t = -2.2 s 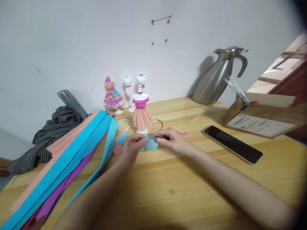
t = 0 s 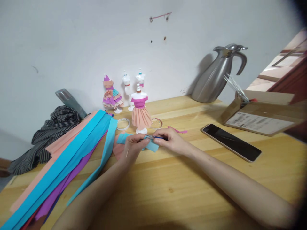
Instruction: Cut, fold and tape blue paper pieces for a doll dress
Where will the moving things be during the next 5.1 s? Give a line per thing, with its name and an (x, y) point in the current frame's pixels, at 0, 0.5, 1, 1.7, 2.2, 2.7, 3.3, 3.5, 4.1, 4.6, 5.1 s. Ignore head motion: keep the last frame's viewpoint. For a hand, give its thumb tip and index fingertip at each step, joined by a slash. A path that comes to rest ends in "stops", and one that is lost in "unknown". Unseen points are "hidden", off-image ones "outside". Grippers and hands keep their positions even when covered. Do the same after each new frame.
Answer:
small blue thread snips: (156, 137) (156, 137) (156, 137) (156, 136) (161, 133) (158, 138) (161, 134) (166, 129) (167, 144) (164, 136) (158, 147)
left hand: (151, 140)/(153, 139) (151, 141)/(153, 141) (151, 140)/(152, 141) (150, 140)/(152, 141) (149, 138)/(150, 140) (151, 141)/(153, 140) (154, 144)/(155, 144) (155, 143)/(155, 145) (154, 143)/(154, 135) (149, 140)/(149, 130) (147, 138)/(146, 128)
right hand: (152, 140)/(157, 144) (152, 140)/(158, 145) (152, 141)/(159, 145) (152, 139)/(158, 144) (157, 137)/(163, 140) (154, 142)/(159, 145) (153, 139)/(156, 142) (160, 130)/(165, 135) (168, 146)/(166, 146) (162, 141)/(162, 139) (158, 137)/(157, 141)

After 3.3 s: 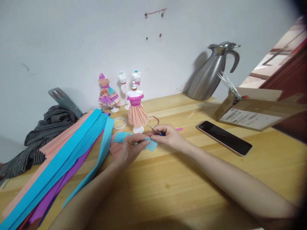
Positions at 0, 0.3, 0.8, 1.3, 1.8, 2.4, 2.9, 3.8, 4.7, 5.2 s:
light blue paper piece: (148, 145) (148, 144) (149, 142) (146, 139) (145, 138) (142, 138) (143, 140) (147, 128) stops
small blue thread snips: (158, 132) (163, 127) (164, 141) (161, 134) (155, 145) stops
left hand: (151, 142)/(152, 142) (152, 141)/(151, 143) (151, 141)/(150, 133) (146, 138)/(145, 128) (144, 136)/(143, 127) (139, 133)/(141, 127) (142, 131)/(138, 135) (145, 124)/(143, 128) (146, 128)/(145, 130) (143, 124)/(143, 129)
right hand: (150, 137)/(153, 140) (156, 128)/(161, 133) (165, 144)/(163, 144) (159, 139)/(159, 137) (154, 135)/(153, 138) (150, 133)/(153, 133) (150, 132)/(152, 132) (154, 123)/(157, 125) (157, 125)/(160, 126) (156, 127)/(160, 129)

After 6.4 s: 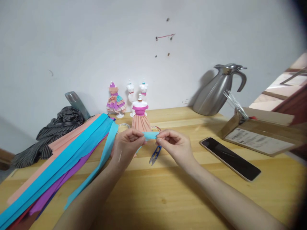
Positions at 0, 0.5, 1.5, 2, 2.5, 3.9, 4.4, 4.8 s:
light blue paper piece: (149, 136) (149, 137) (149, 135) (149, 135) (149, 134) (148, 136) (148, 136) (140, 147)

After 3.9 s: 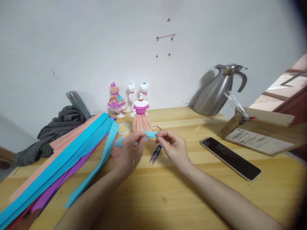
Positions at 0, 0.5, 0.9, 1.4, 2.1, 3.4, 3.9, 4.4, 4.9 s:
light blue paper piece: (149, 135) (149, 135) (141, 146) (160, 141) (148, 149) (154, 145) (154, 149) (156, 149) (157, 152)
left hand: (143, 138)/(145, 137) (144, 138)/(145, 136) (132, 128)/(135, 127) (137, 147)/(139, 148) (134, 134)/(133, 136) unknown
right hand: (158, 137)/(157, 138) (158, 137)/(157, 138) (159, 140)/(161, 141) (179, 133)/(180, 132) (170, 151)/(174, 156) (165, 132)/(165, 135) (161, 132)/(163, 134) stops

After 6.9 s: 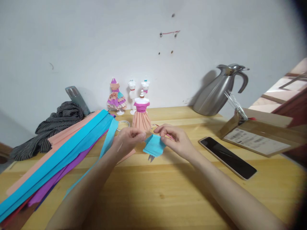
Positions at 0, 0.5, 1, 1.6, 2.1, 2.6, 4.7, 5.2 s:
light blue paper piece: (155, 146) (154, 151) (154, 140) (156, 138) (158, 136) (158, 142) (155, 149) (151, 145)
left hand: (146, 135)/(144, 142) (156, 142)/(151, 145) (160, 145)/(156, 141) (160, 145)/(155, 144) (156, 143)/(151, 144) (150, 138)/(153, 135) (152, 138)/(152, 142) (151, 140)/(157, 136)
right hand: (161, 138)/(164, 142) (156, 137)/(160, 141) (154, 137)/(158, 140) (158, 133)/(163, 137) (160, 131)/(164, 135) (156, 138)/(162, 146) (172, 158)/(170, 161) (161, 133)/(156, 134)

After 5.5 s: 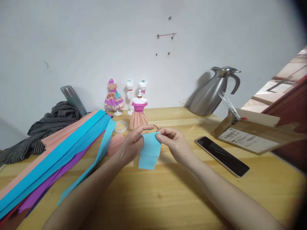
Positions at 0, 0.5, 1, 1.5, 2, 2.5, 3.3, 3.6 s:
light blue paper piece: (150, 149) (159, 143) (156, 146) (155, 141) (155, 151) (155, 149) (158, 149) (155, 147)
left hand: (150, 138)/(154, 129) (162, 152)/(159, 153) unknown
right hand: (156, 135)/(158, 138) (171, 121)/(174, 126) (155, 142)/(150, 133) (154, 137)/(156, 138) (153, 142)/(150, 133) (154, 140)/(149, 131) stops

